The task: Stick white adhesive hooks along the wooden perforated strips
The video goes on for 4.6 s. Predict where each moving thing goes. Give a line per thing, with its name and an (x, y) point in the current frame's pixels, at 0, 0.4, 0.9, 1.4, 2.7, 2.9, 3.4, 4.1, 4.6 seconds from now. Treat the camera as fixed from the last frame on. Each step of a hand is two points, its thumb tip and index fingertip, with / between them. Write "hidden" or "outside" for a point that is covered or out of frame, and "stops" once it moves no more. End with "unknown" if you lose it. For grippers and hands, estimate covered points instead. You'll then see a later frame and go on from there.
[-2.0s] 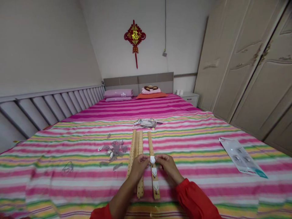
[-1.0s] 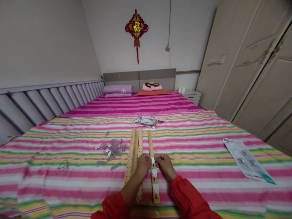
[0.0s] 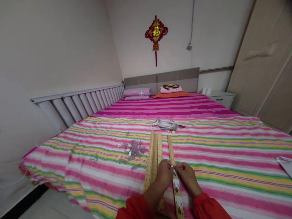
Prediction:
white adhesive hook: hidden hidden hidden hidden (172, 166) (176, 165) (174, 157) stops
left hand: (173, 169)/(173, 167) (135, 152)/(137, 151) (126, 152)/(129, 149) (126, 150)/(127, 152) (172, 167)/(170, 167) (176, 164)/(174, 164) (175, 156)/(171, 154) (170, 157)/(171, 155) (170, 157)/(171, 156)
right hand: (174, 165)/(178, 168) (177, 164)/(180, 171) (176, 164)/(179, 172) (176, 164)/(180, 172) (180, 167)/(177, 166) (181, 167)/(180, 167) (176, 156)/(178, 162) stops

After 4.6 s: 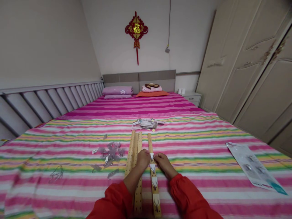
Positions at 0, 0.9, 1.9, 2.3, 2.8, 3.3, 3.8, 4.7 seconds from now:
white adhesive hook: hidden hidden (106, 160) (106, 160) (106, 160) (106, 161) (103, 163) (142, 162)
left hand: (149, 156)/(150, 155) (150, 157)/(151, 156) (100, 169)/(105, 164) (102, 166)/(104, 167) (103, 164)/(104, 164) (105, 165)/(107, 165) (103, 164)/(101, 163) (143, 166)/(141, 164)
right hand: (153, 155)/(156, 159) (152, 154)/(157, 160) (152, 153)/(157, 161) (152, 153)/(157, 161) (153, 153)/(157, 161) (119, 165)/(117, 166) (113, 167)/(108, 165) (144, 162)/(145, 160)

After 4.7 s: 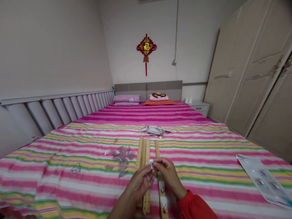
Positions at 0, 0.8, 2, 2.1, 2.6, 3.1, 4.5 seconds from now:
white adhesive hook: (151, 163) (159, 166) (160, 157) (160, 154) stops
left hand: (152, 167)/(150, 165) (159, 166)/(158, 168) (159, 157)/(158, 159) (159, 153)/(157, 155) (158, 152)/(157, 153) (156, 153)/(157, 153) (153, 149)/(154, 150)
right hand: (154, 163)/(154, 162) (162, 166)/(162, 168) (161, 154)/(162, 156) (160, 152)/(161, 154) (159, 151)/(161, 151) (159, 151)/(161, 153) (160, 151)/(162, 156)

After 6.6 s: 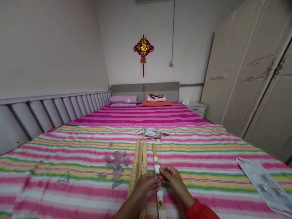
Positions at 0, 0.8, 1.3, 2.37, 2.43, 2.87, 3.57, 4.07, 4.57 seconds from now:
wooden perforated strip with hooks: (159, 189) (159, 189) (159, 189) (159, 189) (159, 189) (159, 189) (163, 201) (164, 204) (163, 204)
white adhesive hook: (159, 176) (156, 151) (155, 151) (155, 152) (155, 152) (158, 164) stops
left hand: (159, 176)/(156, 175) (155, 149)/(155, 150) (152, 151)/(154, 150) (153, 151)/(155, 150) (153, 150)/(155, 150) (157, 160)/(157, 157) (159, 184)/(159, 178) (113, 190)/(113, 187) (113, 190)/(111, 192)
right hand: (159, 168)/(160, 172) (157, 149)/(159, 151) (157, 149)/(158, 152) (156, 150)/(158, 154) (157, 149)/(159, 154) (160, 155)/(159, 161) (164, 179)/(162, 179) (165, 193)/(165, 194) (158, 201)/(159, 205)

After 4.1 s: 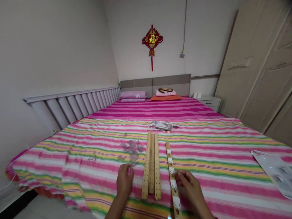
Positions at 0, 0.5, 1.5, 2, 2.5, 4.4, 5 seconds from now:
wooden perforated strip with hooks: (174, 184) (173, 184) (171, 176) (171, 176) (171, 176) (171, 176) (173, 185)
clear adhesive hook: (132, 164) (133, 162) (170, 156) (170, 143) (168, 144) (168, 145) (169, 146)
left hand: (131, 168)/(131, 166) (132, 167)/(131, 169) (170, 159)/(168, 160) (168, 144)/(167, 143) (166, 146)/(166, 145) (164, 147)/(163, 143) (143, 172)/(143, 166)
right hand: (177, 171)/(176, 173) (171, 175)/(172, 180) (172, 159)/(172, 162) (171, 143)/(172, 146) (171, 145)/(171, 147) (186, 171)/(184, 174) outside

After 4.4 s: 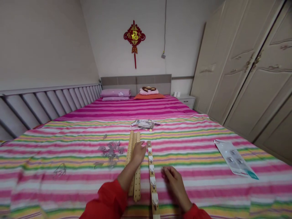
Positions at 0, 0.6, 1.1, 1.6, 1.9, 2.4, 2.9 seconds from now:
wooden perforated strip with hooks: (153, 181) (154, 182) (165, 175) (178, 167) (198, 159) (203, 160) (202, 162)
white adhesive hook: (153, 181) (153, 178) (164, 172) (177, 164) (197, 156) (202, 158) (201, 159)
white adhesive hook: (152, 168) (152, 165) (162, 160) (174, 154) (194, 148) (198, 149) (196, 151)
white adhesive hook: (151, 159) (151, 156) (161, 151) (172, 145) (191, 141) (194, 143) (192, 144)
white adhesive hook: (150, 150) (150, 151) (160, 145) (170, 139) (190, 136) (191, 137) (189, 138)
clear adhesive hook: (149, 144) (149, 146) (158, 140) (169, 134) (188, 132) (188, 133) (186, 134)
left hand: (145, 146)/(144, 142) (121, 177)/(122, 170) (113, 174)/(117, 173) (117, 174)/(119, 173) stops
right hand: (164, 167)/(163, 170) outside unknown

